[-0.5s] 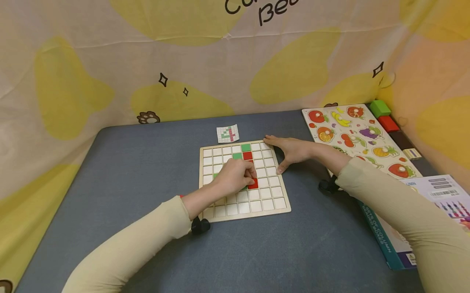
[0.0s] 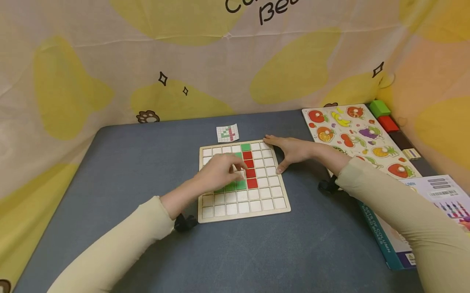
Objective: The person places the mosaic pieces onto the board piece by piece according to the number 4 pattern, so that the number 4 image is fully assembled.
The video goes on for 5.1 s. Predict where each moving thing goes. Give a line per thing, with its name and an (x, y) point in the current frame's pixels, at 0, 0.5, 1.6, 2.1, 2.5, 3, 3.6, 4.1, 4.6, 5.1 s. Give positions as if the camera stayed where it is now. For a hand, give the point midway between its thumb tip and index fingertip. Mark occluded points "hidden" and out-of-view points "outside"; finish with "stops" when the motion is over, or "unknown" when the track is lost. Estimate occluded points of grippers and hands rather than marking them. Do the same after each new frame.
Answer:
red square mosaic tile: (182, 201) (182, 201) (197, 184) (241, 189) (254, 195) stops
red square mosaic tile: (173, 216) (173, 216) (173, 216) (173, 216) (173, 216) (173, 216) (173, 216) (173, 216) (189, 186) (246, 199)
left hand: (241, 176) (188, 192) (198, 183) (240, 187) (253, 192) (250, 190) (186, 202) (173, 219) (189, 189) (243, 198)

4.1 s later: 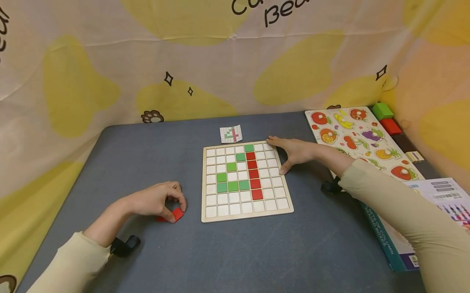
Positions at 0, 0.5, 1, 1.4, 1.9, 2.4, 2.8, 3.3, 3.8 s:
red square mosaic tile: (177, 214) (193, 185) (249, 199) (260, 204) stops
red square mosaic tile: (162, 218) (162, 218) (162, 218) (162, 218) (162, 218) (162, 218) (162, 218) (175, 201) (209, 168)
left hand: (177, 218) (193, 188) (246, 197) (256, 203) (258, 206) (208, 193) (173, 201) (175, 201) (204, 171)

